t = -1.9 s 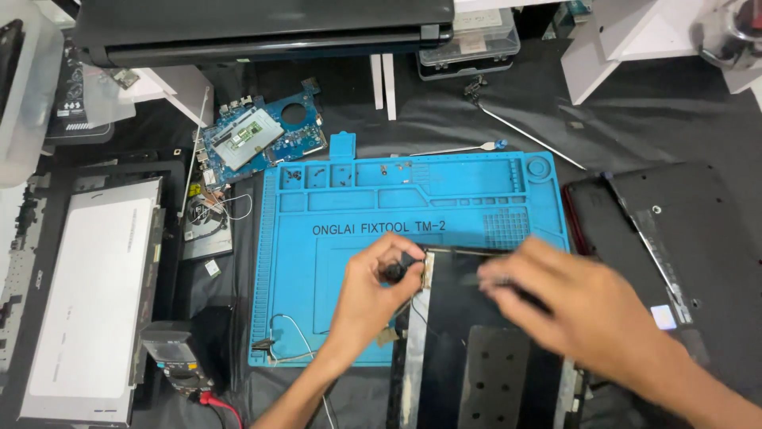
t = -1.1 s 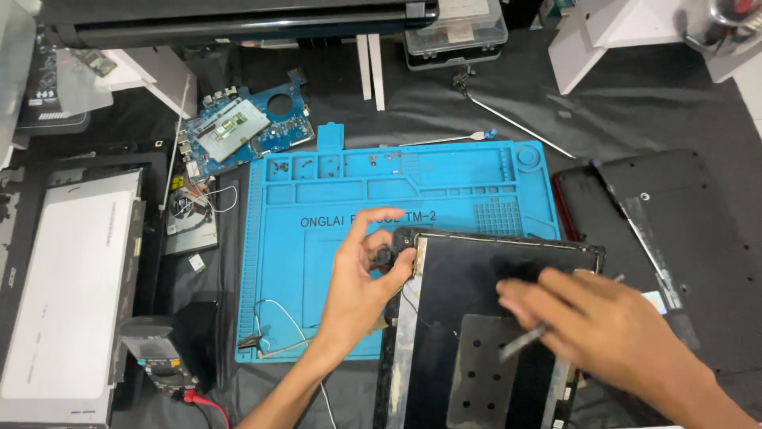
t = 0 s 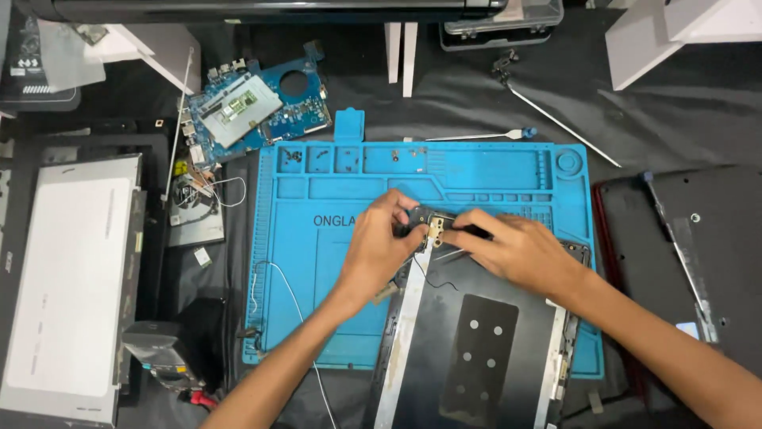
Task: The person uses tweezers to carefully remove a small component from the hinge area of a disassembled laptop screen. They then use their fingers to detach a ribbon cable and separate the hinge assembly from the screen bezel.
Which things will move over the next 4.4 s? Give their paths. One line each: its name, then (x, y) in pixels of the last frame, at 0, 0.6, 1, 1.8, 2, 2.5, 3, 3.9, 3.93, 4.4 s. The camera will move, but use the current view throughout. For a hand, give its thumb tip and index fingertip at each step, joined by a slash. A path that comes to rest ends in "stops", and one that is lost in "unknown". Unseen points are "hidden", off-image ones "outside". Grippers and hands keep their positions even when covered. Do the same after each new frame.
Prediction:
metal tweezers: (467, 248) (461, 262) (464, 265) stops
display cable with taped connector: (385, 292) hidden hidden hidden hidden (411, 283) (410, 281) (400, 275) (401, 275) (393, 267)
left hand: (425, 228)/(411, 209) (398, 239)/(406, 216) (405, 262)/(406, 248) (393, 250)/(397, 234) (406, 248)/(406, 235) (417, 265)/(421, 254) (416, 265)/(418, 254) (412, 244)/(400, 250) (410, 242)/(399, 248) (403, 244)/(390, 247)
right hand: (467, 250)/(447, 236) (482, 248)/(441, 233) (476, 254)/(432, 242) (477, 253)/(429, 240) (475, 252)/(431, 240) (479, 256)/(434, 244) (474, 257)/(433, 247) (482, 257)/(430, 247) stops

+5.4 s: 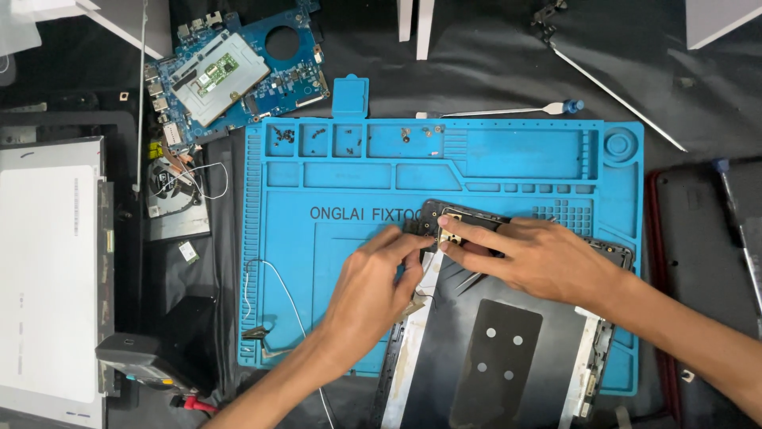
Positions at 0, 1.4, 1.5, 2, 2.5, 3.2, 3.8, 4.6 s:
metal tweezers: (480, 275) (478, 278) (479, 278) (475, 279) (472, 279) (461, 280) (443, 288) (446, 279)
left hand: (414, 264)/(429, 238) (414, 252)/(407, 238) (414, 248)/(405, 238) (404, 250)/(403, 234) (409, 233)/(409, 225) (406, 220)/(410, 215) (413, 217)/(410, 208) (399, 231)/(406, 216)
right hand: (504, 257)/(445, 247) (500, 262)/(458, 253) (503, 257)/(448, 251) (498, 257)/(426, 247) (496, 256)/(424, 248) (492, 262)/(424, 243) (470, 289)/(428, 239) (468, 283)/(425, 230)

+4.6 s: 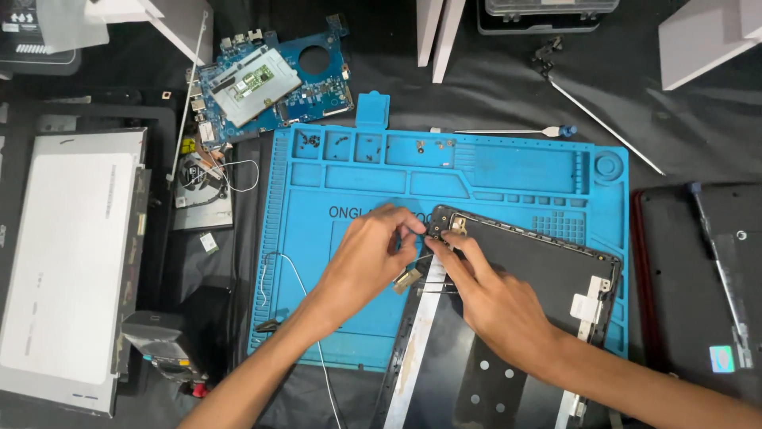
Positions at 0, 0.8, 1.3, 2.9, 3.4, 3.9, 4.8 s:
metal tweezers: (452, 287) (462, 289) (474, 287) (471, 282) (462, 282) (482, 297) (499, 223)
display cable with taped connector: (407, 279) (407, 279) (406, 311) (415, 310) stops
left hand: (412, 240)/(418, 227) (373, 286)/(381, 271) (385, 311)/(396, 291) (365, 420)/(381, 389) unknown
right hand: (472, 293)/(435, 240) (478, 289)/(436, 247) (494, 278)/(445, 252) (472, 288)/(438, 267) (479, 277)/(443, 253) (502, 294)/(450, 267) (476, 243)/(481, 214)

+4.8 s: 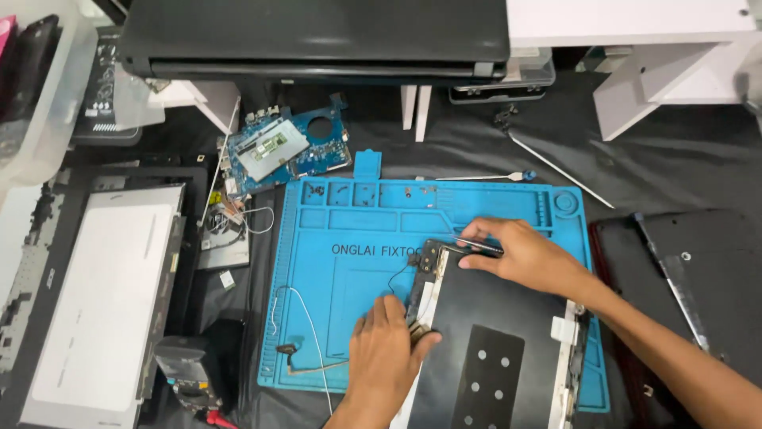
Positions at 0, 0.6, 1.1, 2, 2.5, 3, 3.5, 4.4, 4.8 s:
black laptop screen lid: (491, 361) (458, 319) (402, 297) (374, 300) stops
metal tweezers: (479, 248) (541, 216) (583, 265) (570, 263) (568, 268) (577, 260) stops
display cable with taped connector: (419, 332) (414, 269) (457, 222) (464, 223) (473, 228) (475, 231) (481, 239) stops
left hand: (435, 338)/(398, 320) (431, 276)/(417, 234) (464, 234)/(492, 197) (483, 251)/(510, 221) (487, 253)/(510, 236) (492, 263)/(510, 233) (496, 278)/(509, 250) (499, 288)/(515, 255) (503, 279)/(514, 247)
right hand: (461, 265)/(464, 242) (512, 227)/(499, 218) (551, 260)/(554, 245) (536, 267)/(541, 257) (534, 271)/(537, 261) (549, 260)/(541, 250) (563, 259)/(546, 257) (546, 267)/(544, 256) (550, 266)/(544, 259)

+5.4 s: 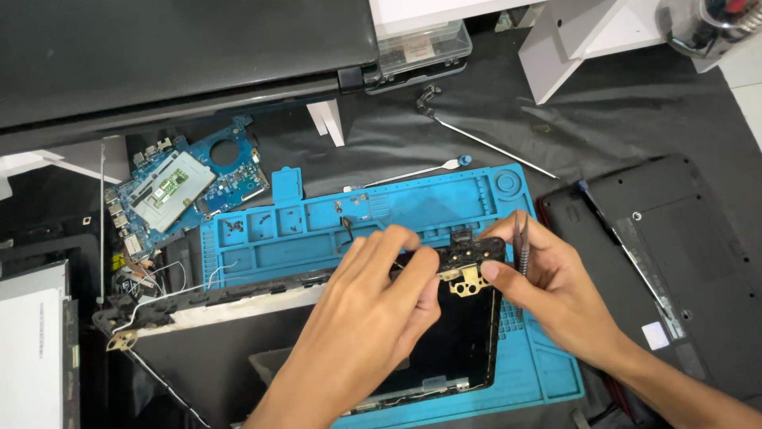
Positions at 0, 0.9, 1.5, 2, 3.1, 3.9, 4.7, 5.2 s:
metal tweezers: (522, 256) (515, 243) (515, 244) (513, 245) (501, 238) (475, 238) (468, 249) (468, 250)
display cable with taped connector: (402, 267) (401, 266) hidden hidden hidden (414, 280) (384, 280) (383, 275)
left hand: (433, 305)/(429, 279) (430, 304)/(436, 274) (425, 297)/(414, 283) (426, 288)/(419, 266) (426, 294)/(426, 264) (423, 285)/(412, 267) (399, 286)/(397, 267) (411, 264)/(405, 253)
right hand: (487, 269)/(484, 257) (473, 268)/(477, 248) (473, 269)/(477, 251) (473, 268)/(479, 252) (467, 269)/(478, 248) (457, 274)/(457, 224) (448, 277)/(464, 225) (450, 269)/(468, 225)

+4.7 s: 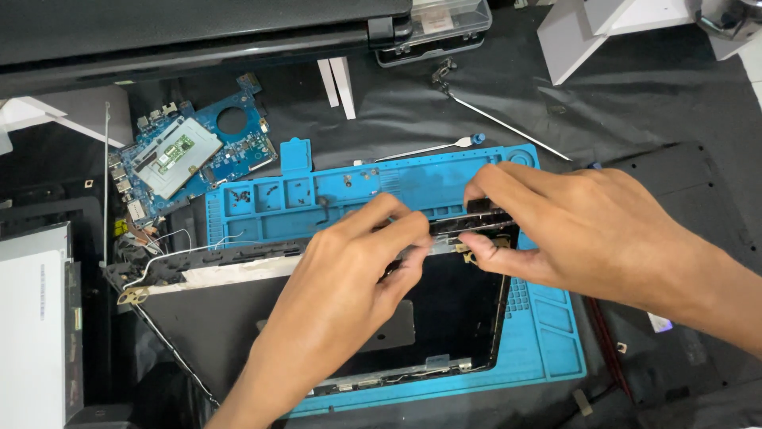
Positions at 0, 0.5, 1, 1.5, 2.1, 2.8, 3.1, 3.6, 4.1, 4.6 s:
black laptop screen lid: (329, 317) (328, 319) (333, 318) (331, 327) (352, 333) (382, 355) stops
metal tweezers: (491, 226) (490, 229) (490, 221) (486, 221) (485, 205) (487, 230) (480, 232) (475, 236) (455, 237) (470, 226)
display cable with taped connector: (402, 256) (401, 251) (391, 248) (382, 246) (384, 225) (402, 249) (402, 249) (399, 252) stops
left hand: (420, 262)/(419, 242) (434, 239)/(429, 227) (423, 247)/(432, 227) (378, 260)/(396, 234) (392, 235)/(404, 227) (363, 278)/(362, 243) (349, 267)/(348, 248) (370, 252)/(373, 249) (373, 255)/(372, 251) (360, 270)/(372, 246)
right hand: (469, 255)/(487, 202) (470, 247)/(491, 202) (467, 245)/(490, 199) (461, 246)/(479, 200) (456, 231)/(469, 209) (460, 251)/(476, 220) (455, 250)/(466, 215) (452, 251)/(463, 216) (445, 248)/(439, 234) (450, 245)/(452, 228)

